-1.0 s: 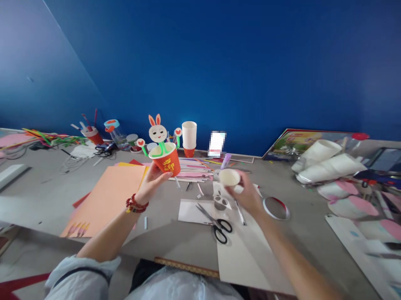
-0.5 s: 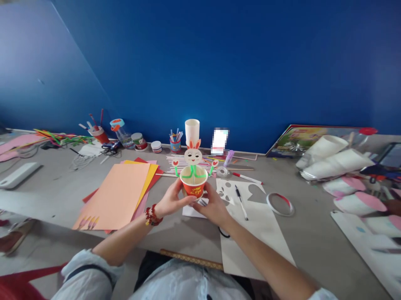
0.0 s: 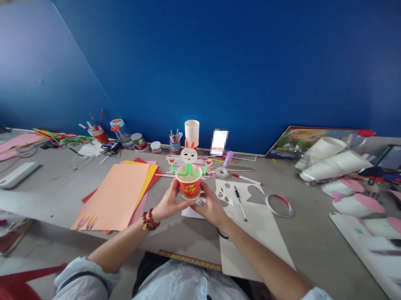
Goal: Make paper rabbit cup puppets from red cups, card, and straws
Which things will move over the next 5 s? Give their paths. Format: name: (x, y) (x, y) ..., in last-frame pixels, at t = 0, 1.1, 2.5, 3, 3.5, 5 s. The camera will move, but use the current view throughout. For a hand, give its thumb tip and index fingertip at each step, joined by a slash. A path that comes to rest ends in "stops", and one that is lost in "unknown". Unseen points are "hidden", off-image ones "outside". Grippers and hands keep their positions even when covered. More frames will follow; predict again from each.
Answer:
red cup rabbit puppet: (189, 180) (162, 164) (163, 160) (161, 163) (165, 161) (164, 161)
white paper cup: (200, 199) (167, 179) (165, 177) stops
black-handled scissors: (222, 232) (222, 232) (222, 232) (222, 232) (222, 232) (221, 221)
left hand: (193, 202)/(186, 177) (168, 178)/(164, 164) (164, 172)/(161, 159) (165, 176)/(161, 162) (165, 176)/(160, 157) (199, 219)/(207, 206)
right hand: (188, 201)/(194, 182) (184, 179)/(183, 173) (202, 203)/(197, 193) (200, 204)/(195, 193) (202, 203)/(197, 193) (224, 232)/(218, 216)

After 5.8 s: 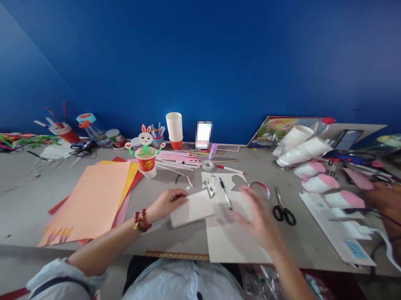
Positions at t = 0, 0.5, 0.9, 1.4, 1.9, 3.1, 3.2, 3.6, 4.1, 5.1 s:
folded white card: (192, 208) (229, 170) (249, 163) (254, 166) stops
black pen: (225, 193) (225, 193) (225, 193) (222, 190) (221, 189) (223, 188) (222, 188) (224, 188) (230, 185) (212, 191)
left hand: (188, 199)/(189, 200) (185, 203)/(189, 192) (152, 204)/(156, 202) (141, 216)/(145, 214) (186, 187)/(189, 185) (210, 171)/(212, 162) (211, 169)/(212, 160) (218, 174)/(218, 164) (216, 188)/(214, 179) (181, 180)/(183, 175)
right hand: (235, 211)/(238, 192) (235, 178)/(232, 165) (253, 169)/(254, 158) (223, 194)/(222, 188) (219, 192)/(218, 184) (225, 197)/(222, 190) (227, 197)/(222, 190) (230, 198)/(226, 189) (234, 193)/(229, 186) (220, 198)/(215, 193)

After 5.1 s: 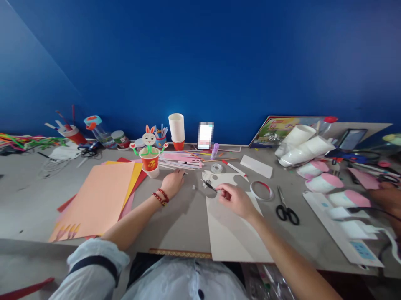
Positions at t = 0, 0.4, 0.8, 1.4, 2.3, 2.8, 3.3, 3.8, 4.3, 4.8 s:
black pen: (213, 188) (201, 193) (202, 194) (206, 206) (207, 203) (234, 168) (230, 174) stops
black pen cap: (184, 174) (188, 176) (190, 179) (192, 198) (197, 200) (230, 162) hidden hidden hidden hidden
pink paper strip: (175, 157) (175, 157) (175, 157) (175, 157) (175, 157) (174, 156) (175, 157) (213, 180) (236, 146) (233, 148)
left hand: (183, 179)/(185, 174) (188, 174)/(187, 172) (189, 176)/(185, 174) (195, 200)/(192, 200) (195, 198)/(198, 196) (189, 163)/(189, 158) (185, 162)/(188, 163) (202, 186)/(210, 183) (191, 201)/(199, 199) (191, 203)/(195, 202)
right hand: (222, 197)/(216, 192) (210, 203)/(205, 198) (211, 203)/(205, 198) (208, 209)/(208, 209) (209, 204)/(210, 206) (237, 170)/(237, 173) (218, 173)/(217, 173) (217, 180)/(214, 175) (240, 149)/(242, 148) (234, 147)/(235, 145)

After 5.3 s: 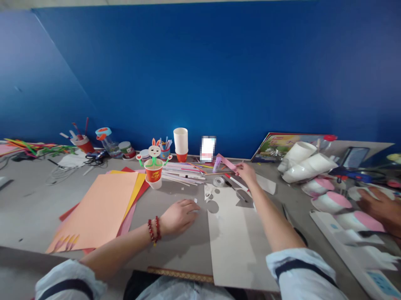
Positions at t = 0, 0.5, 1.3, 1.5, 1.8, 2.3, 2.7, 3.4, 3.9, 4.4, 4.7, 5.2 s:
left hand: (194, 219)/(198, 219) (196, 224)/(199, 224) (185, 204)/(187, 192) (187, 201)/(190, 191) (192, 213)/(195, 196) (169, 212)/(166, 197) (170, 208)/(177, 206) (175, 214)/(183, 211) (191, 176)/(191, 172) (210, 195)/(209, 185) (211, 195)/(211, 192) (210, 201)/(212, 192)
right hand: (235, 169)/(234, 167) (234, 164)/(235, 163) (236, 169)/(236, 166) (234, 177)/(233, 174) (237, 183)/(236, 179) (242, 190)/(240, 187) (220, 206)/(217, 206) (217, 216)/(214, 217) (215, 218)/(211, 218) (215, 215)/(212, 214) stops

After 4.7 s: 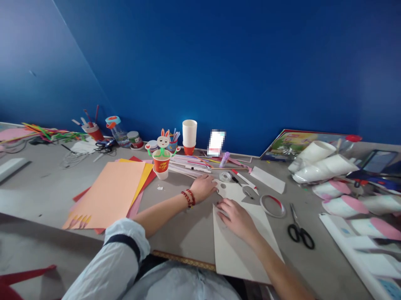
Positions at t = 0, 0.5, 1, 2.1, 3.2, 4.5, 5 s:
peach card sheet: (108, 194) (108, 194) (108, 194) (109, 193) (114, 189) (106, 189) (151, 190)
left hand: (217, 189)/(216, 186) (216, 195)/(218, 186) (213, 216)/(224, 198) (136, 193)/(131, 184) (131, 186)/(131, 189) (118, 190)/(119, 187) unknown
right hand: (220, 211)/(217, 208) (219, 210)/(217, 208) (211, 214)/(206, 211) (221, 216)/(213, 209) (224, 217)/(218, 214) (224, 210)/(220, 212) (224, 219)/(217, 207)

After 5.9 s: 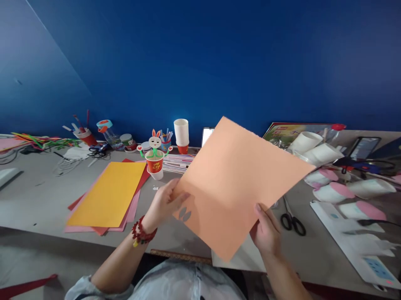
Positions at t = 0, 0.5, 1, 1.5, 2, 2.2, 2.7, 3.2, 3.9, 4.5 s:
peach card sheet: (237, 183) (99, 188) (113, 191) stops
stack of paper cups: (182, 136) (182, 136) (182, 136) (182, 135) (195, 141) (196, 164) (194, 168) (199, 171) (202, 175) (235, 162)
red paper cup: (183, 150) (183, 150) (183, 150) (182, 149) (188, 161) (190, 186) (186, 192) (189, 196) (189, 199) (189, 201)
left hand: (188, 193)/(185, 182) (80, 207)/(75, 208) unknown
right hand: (256, 203)/(244, 197) (239, 210)/(233, 200) (225, 183)/(222, 177) (178, 144)/(188, 134) (190, 154)/(195, 144) (195, 180)/(197, 163) (191, 188)/(195, 168) (195, 191)/(197, 170) (196, 194)/(199, 175) (215, 187)/(219, 174)

